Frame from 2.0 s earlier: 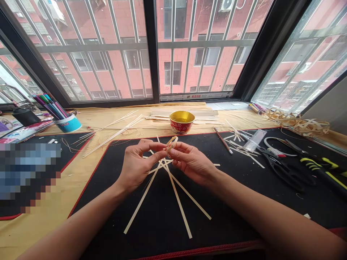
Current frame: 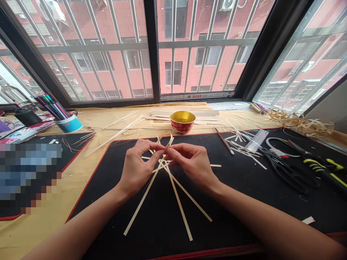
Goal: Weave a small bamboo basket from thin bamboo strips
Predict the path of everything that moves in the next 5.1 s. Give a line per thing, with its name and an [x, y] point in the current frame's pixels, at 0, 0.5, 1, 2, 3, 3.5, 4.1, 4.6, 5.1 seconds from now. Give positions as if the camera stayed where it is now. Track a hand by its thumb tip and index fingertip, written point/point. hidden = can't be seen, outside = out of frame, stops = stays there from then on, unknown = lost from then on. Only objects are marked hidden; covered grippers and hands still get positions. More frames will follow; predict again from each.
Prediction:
small bamboo strip ring: [168, 142] [166, 143] [166, 144] [166, 150] [167, 153] [166, 154] [167, 154] [166, 155] [164, 152]
left hand: [164, 151]/[165, 150] [164, 151]/[165, 151] [163, 152]/[164, 153] [166, 152]/[166, 154] [161, 158]/[166, 163] [161, 158]/[164, 161] [164, 161]/[166, 160] [163, 159]/[165, 161] [160, 159]/[163, 163]
right hand: [166, 151]/[164, 152] [165, 151]/[163, 153] [165, 152]/[164, 156] [168, 154]/[162, 155] [169, 161]/[170, 161] [169, 160]/[165, 151] [169, 159]/[170, 153] [169, 160]/[170, 155] [167, 161]/[169, 165]

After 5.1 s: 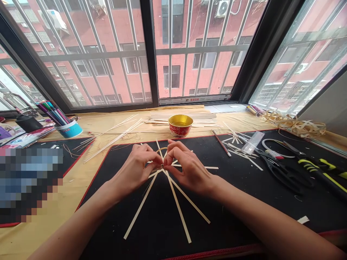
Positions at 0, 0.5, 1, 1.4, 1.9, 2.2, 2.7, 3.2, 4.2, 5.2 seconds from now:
small bamboo strip ring: [163, 156] [163, 157] [165, 150] [166, 151] [165, 150] [165, 150] [165, 149] [166, 151] [167, 155] [165, 155]
left hand: [159, 162]/[162, 166] [160, 157]/[162, 158] [162, 158]/[167, 158] [164, 159]/[165, 161] [163, 161]/[164, 165] [162, 160]/[165, 165] [162, 157]/[164, 162] [161, 159]/[163, 166] [161, 162]/[161, 163] [161, 157]/[163, 154]
right hand: [166, 165]/[168, 169] [168, 159]/[170, 159] [168, 157]/[174, 159] [168, 159]/[173, 162] [169, 159]/[172, 163] [170, 159]/[171, 169] [169, 159]/[168, 170] [170, 161]/[169, 173] [165, 162]/[170, 171] [168, 155]/[167, 154]

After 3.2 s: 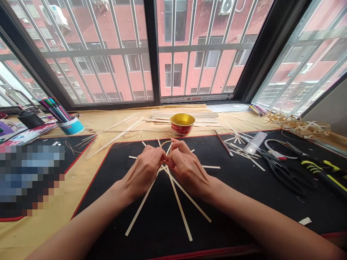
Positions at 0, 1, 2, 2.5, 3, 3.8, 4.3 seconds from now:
small bamboo strip ring: [168, 149] [169, 153] [167, 153] [167, 154] [168, 156] [168, 164] [166, 164]
left hand: [163, 158]/[165, 165] [163, 161]/[163, 161] [163, 155]/[165, 152] [163, 155]/[168, 155] [164, 154]/[167, 153] [164, 158]/[170, 157] [163, 156]/[168, 160]
right hand: [172, 159]/[171, 171] [167, 160]/[172, 170] [170, 154]/[169, 153] [170, 154]/[166, 151] [169, 156]/[164, 151] [168, 156]/[167, 156] [167, 157]/[166, 158]

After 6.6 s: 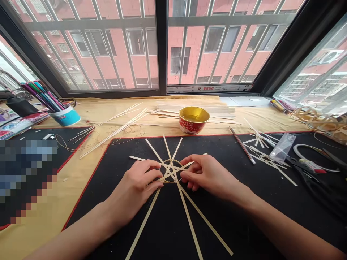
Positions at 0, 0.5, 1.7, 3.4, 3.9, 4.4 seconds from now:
small bamboo strip ring: [171, 171] [172, 172] [124, 162] stops
left hand: [160, 180]/[165, 178] [160, 183]/[163, 181] [95, 196]/[100, 191] [168, 203]/[181, 183] [167, 203]/[182, 187] [170, 204]/[183, 186]
right hand: [182, 174]/[179, 169] [182, 176]/[178, 170] [194, 173]/[188, 172] [222, 232]/[225, 246] unknown

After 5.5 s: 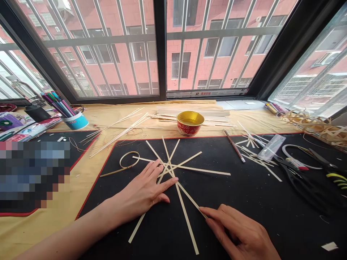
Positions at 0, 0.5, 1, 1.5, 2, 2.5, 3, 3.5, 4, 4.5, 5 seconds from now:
left hand: [168, 196]/[178, 178] [169, 201]/[176, 182] [164, 179]/[159, 180] [161, 172]/[159, 180] [163, 225]/[187, 205] [165, 204]/[179, 183] [181, 189]/[184, 148] [182, 189]/[178, 141] stops
right hand: [212, 219]/[199, 210] [210, 222]/[199, 211] [210, 222]/[199, 211] [210, 220]/[199, 211] [211, 220]/[201, 213] [210, 220]/[200, 213] [211, 220]/[199, 212] [212, 219]/[201, 211] [216, 223]/[202, 209] [221, 225]/[204, 214] [220, 230]/[205, 213]

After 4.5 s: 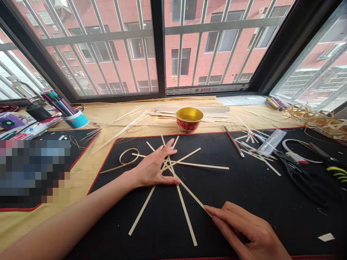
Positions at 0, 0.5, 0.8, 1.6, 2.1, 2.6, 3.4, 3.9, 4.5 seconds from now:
right hand: [218, 218]/[201, 208] [217, 223]/[203, 207] [218, 223]/[203, 208] [218, 224]/[203, 209] [217, 223]/[203, 208] [220, 224]/[207, 214] [200, 202]/[213, 204] [203, 209]/[218, 211] [197, 203]/[213, 205]

